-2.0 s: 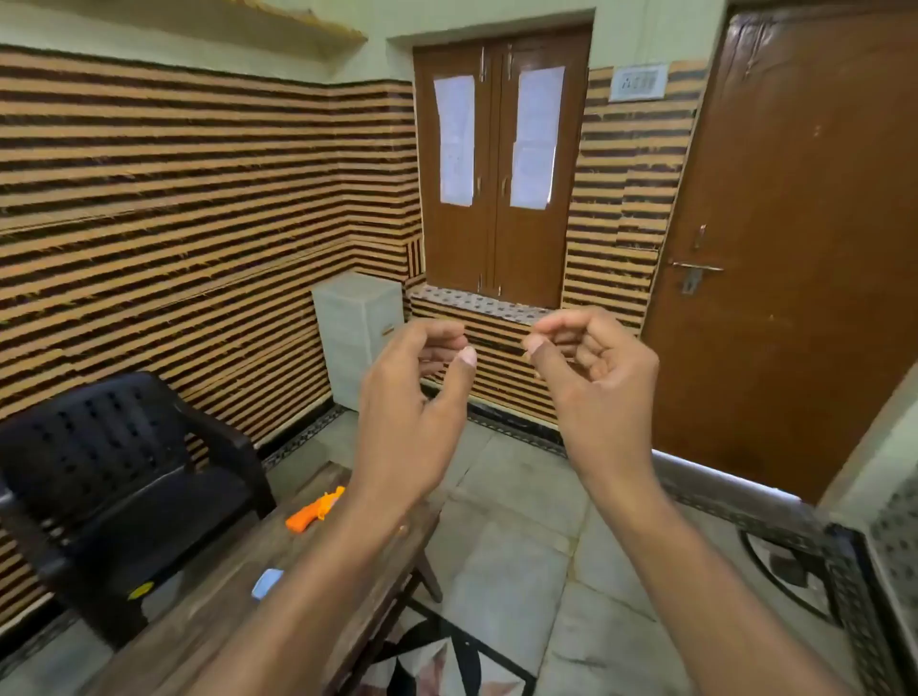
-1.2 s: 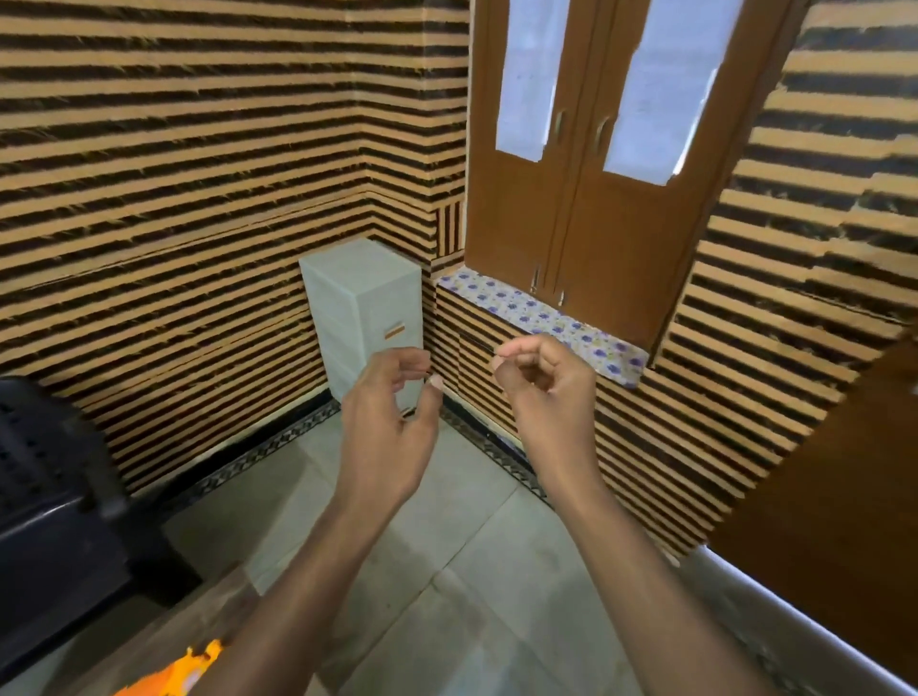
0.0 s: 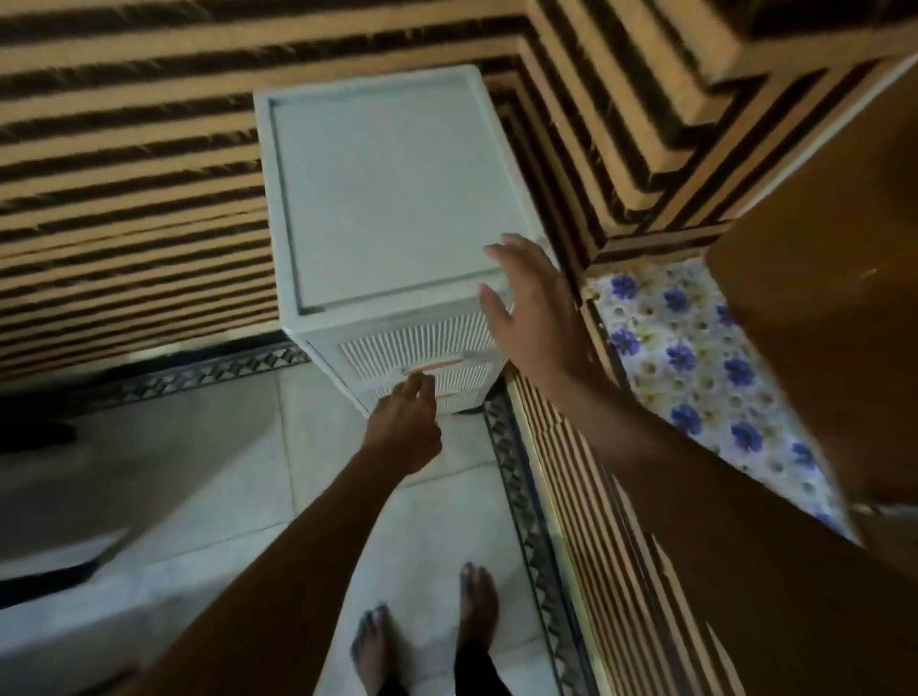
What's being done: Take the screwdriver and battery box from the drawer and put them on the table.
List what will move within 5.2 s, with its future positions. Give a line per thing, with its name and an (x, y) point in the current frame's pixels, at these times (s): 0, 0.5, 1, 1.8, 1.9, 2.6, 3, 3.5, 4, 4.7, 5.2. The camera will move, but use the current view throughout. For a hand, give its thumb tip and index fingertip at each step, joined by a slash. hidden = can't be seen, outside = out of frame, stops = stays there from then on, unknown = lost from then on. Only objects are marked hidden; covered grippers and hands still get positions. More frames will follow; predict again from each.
white ribbed drawer flap with orange handle: (413, 344) (427, 378) (430, 365) (432, 332) (432, 332) (432, 332) (432, 332) (432, 332) (432, 332) (440, 353) (447, 378)
yellow screwdriver: hidden hidden hidden hidden hidden hidden (436, 431) (408, 288) (376, 231) (394, 238) (394, 238)
cream plastic battery box: hidden hidden hidden hidden hidden (470, 341) (511, 400) (499, 282) (448, 207) stops
left hand: (433, 423)/(427, 375) (436, 460)/(443, 418) (428, 423)/(433, 409) (412, 402)/(398, 380) (412, 384)/(395, 358) unknown
right hand: (488, 285)/(494, 253) (493, 289)/(491, 274) (487, 295)/(485, 273) (537, 373)/(534, 375) (509, 381)/(508, 379) (473, 338)/(484, 344) (527, 430)/(525, 433) (514, 315)/(513, 316) (461, 234)/(457, 252) (427, 385)/(448, 386) (437, 474)/(446, 436)

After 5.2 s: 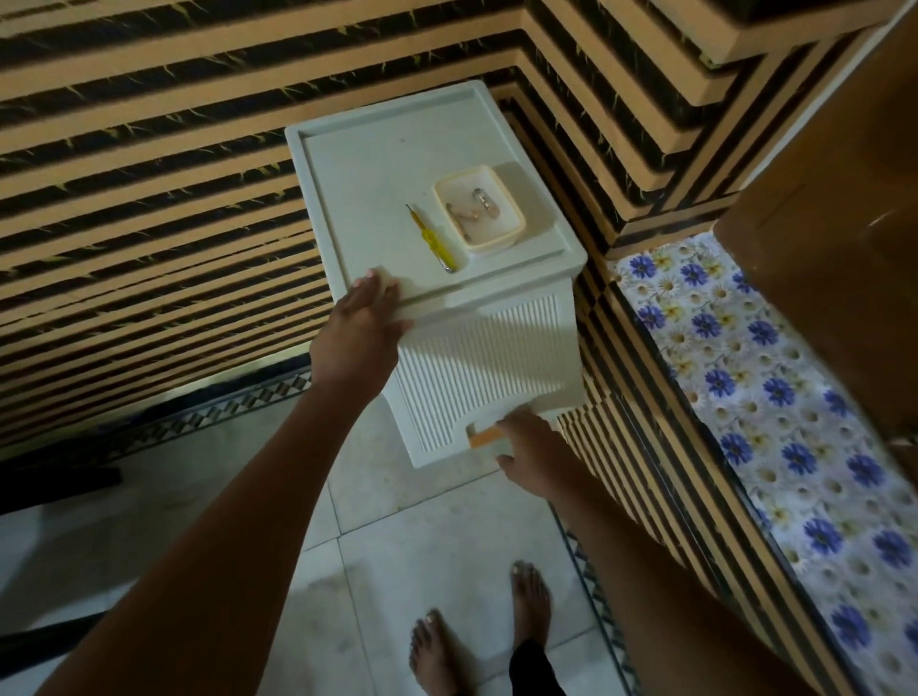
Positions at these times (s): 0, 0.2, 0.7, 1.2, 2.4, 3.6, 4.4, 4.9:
white ribbed drawer flap with orange handle: (485, 370) (476, 336) (480, 333) (480, 334) (456, 366) stops
yellow screwdriver: (432, 241) (432, 241) (432, 241) (432, 241) (388, 254) hidden hidden hidden
cream plastic battery box: (479, 209) (479, 209) (479, 209) (479, 209) (447, 216) hidden hidden hidden
left hand: (402, 325)/(394, 281) (403, 324)/(395, 283) (406, 325)/(395, 288) (406, 324)/(396, 286) (397, 267)/(400, 262) unknown
right hand: (494, 457)/(496, 421) (474, 408)/(484, 371) (437, 348)/(501, 335) (445, 352)/(466, 354) (467, 212)/(491, 235) unknown

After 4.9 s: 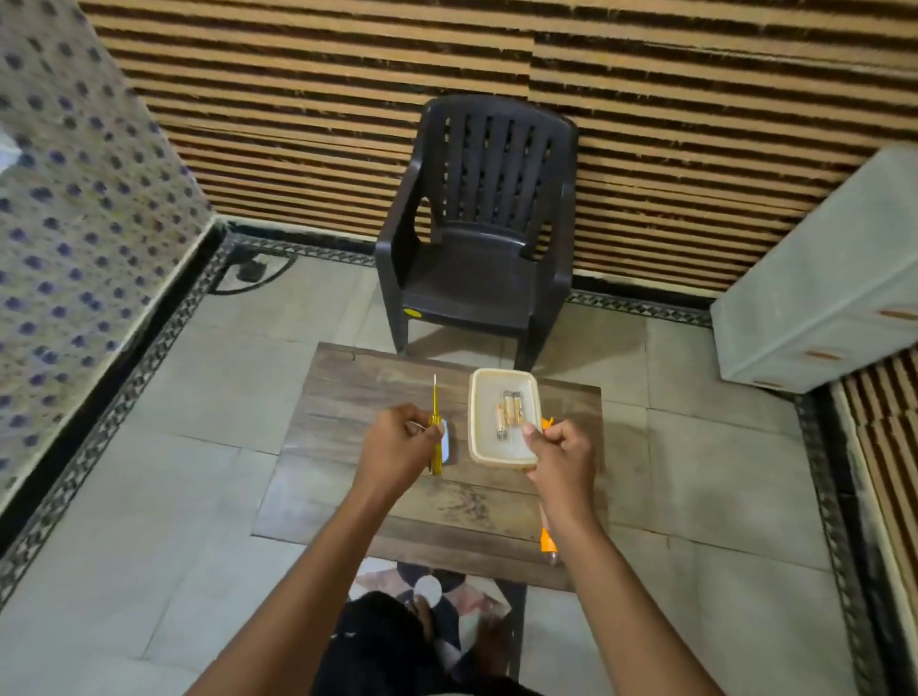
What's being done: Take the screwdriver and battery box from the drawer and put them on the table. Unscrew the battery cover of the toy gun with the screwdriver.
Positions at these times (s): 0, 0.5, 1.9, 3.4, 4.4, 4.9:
yellow screwdriver: (436, 425) (331, 419) (345, 432) stops
cream plastic battery box: (505, 418) (387, 435) (376, 433) stops
left hand: (441, 424)/(440, 432) (332, 421)/(330, 426) (332, 422)/(331, 422) outside (650, 218)/(647, 218) (568, 284)/(563, 283)
right hand: (521, 418)/(540, 443) (411, 440)/(409, 451) (390, 458)/(398, 457) outside (659, 184)/(664, 175) (539, 252)/(540, 249)

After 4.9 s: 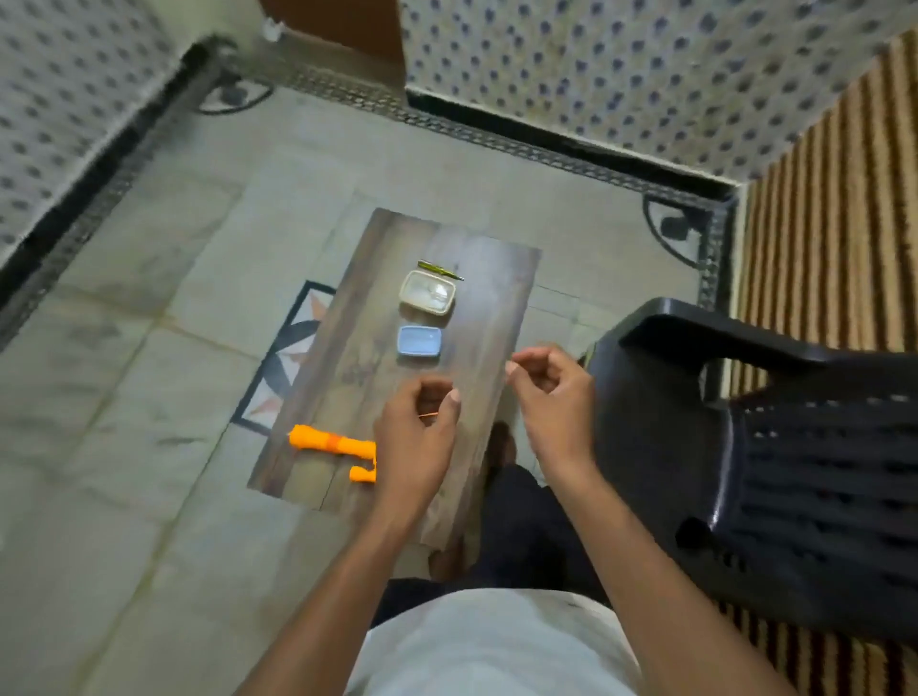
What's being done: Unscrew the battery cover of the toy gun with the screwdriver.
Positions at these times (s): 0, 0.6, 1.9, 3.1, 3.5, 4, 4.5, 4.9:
yellow screwdriver: (439, 270) (439, 270) (439, 270) (439, 270) (439, 270) (435, 270) (433, 259) (417, 299)
orange toy gun: (366, 453) (366, 453) (366, 453) (366, 453) (373, 448) (380, 433) (385, 419) (381, 408)
left hand: (452, 392)/(454, 386) (363, 340)/(359, 337) (378, 339)/(371, 339) (419, 426)/(410, 465) (410, 418)/(397, 452) (413, 410)/(414, 418) (419, 393)/(408, 406) (419, 382)/(396, 400)
right hand: (512, 368)/(511, 365) (374, 284)/(373, 283) (379, 314)/(377, 313) (432, 320)/(431, 319) (451, 283)/(435, 278) (449, 276)/(447, 271) (458, 266)/(449, 262) (439, 305)/(436, 304)

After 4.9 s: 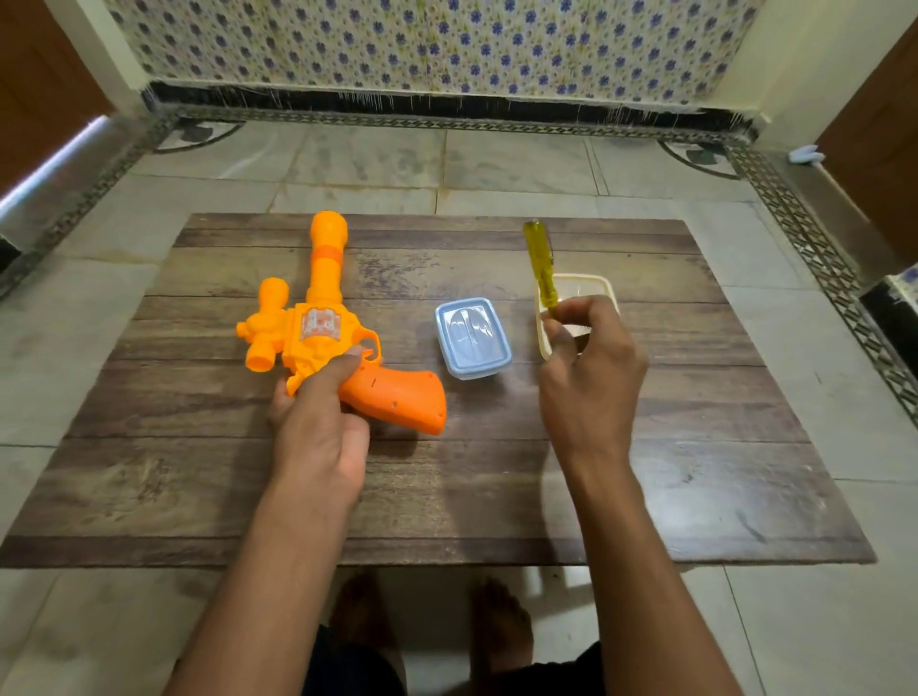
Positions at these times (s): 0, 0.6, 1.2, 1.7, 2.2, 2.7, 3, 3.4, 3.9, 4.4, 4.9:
yellow screwdriver: (544, 276) (464, 329) (424, 337) (404, 337) (382, 325) (365, 336) stops
orange toy gun: (321, 324) (317, 324) (306, 321) (298, 317) (285, 313) (285, 314) (281, 315) (273, 317) stops
left hand: (366, 349)/(327, 331) (367, 363)/(359, 343) (354, 353)/(345, 338) (350, 346)/(331, 329) (341, 345)/(327, 323) (343, 331)/(321, 331) (342, 329)/(327, 332) (333, 331)/(311, 333) stops
right hand: (554, 325)/(552, 314) (414, 360)/(510, 250) (405, 339)/(428, 273) (383, 347)/(401, 280) (372, 351)/(370, 282) (361, 328)/(360, 275) (357, 331)/(357, 294) (366, 336)/(349, 283) (369, 318)/(356, 273) (382, 309)/(390, 237) (373, 314)/(370, 255)

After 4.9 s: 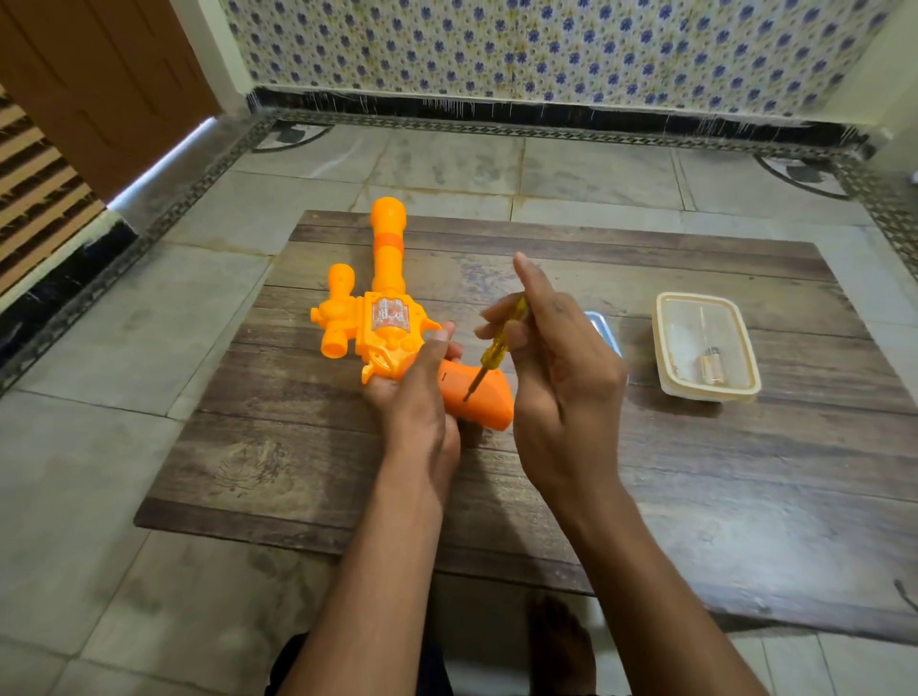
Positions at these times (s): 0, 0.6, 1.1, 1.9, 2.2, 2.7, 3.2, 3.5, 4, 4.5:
yellow screwdriver: (499, 346) (496, 344) (495, 339) (497, 341) (494, 338) (493, 335) (496, 335) (499, 337) (500, 335) (486, 325)
right hand: (519, 323)/(523, 262) (498, 320)/(515, 278) (516, 327)/(519, 264) (515, 331)/(522, 265) (490, 323)/(515, 268) (492, 327)/(514, 269) (506, 328)/(519, 263) (507, 320)/(517, 267) (520, 324)/(520, 278) (474, 317)/(498, 254)

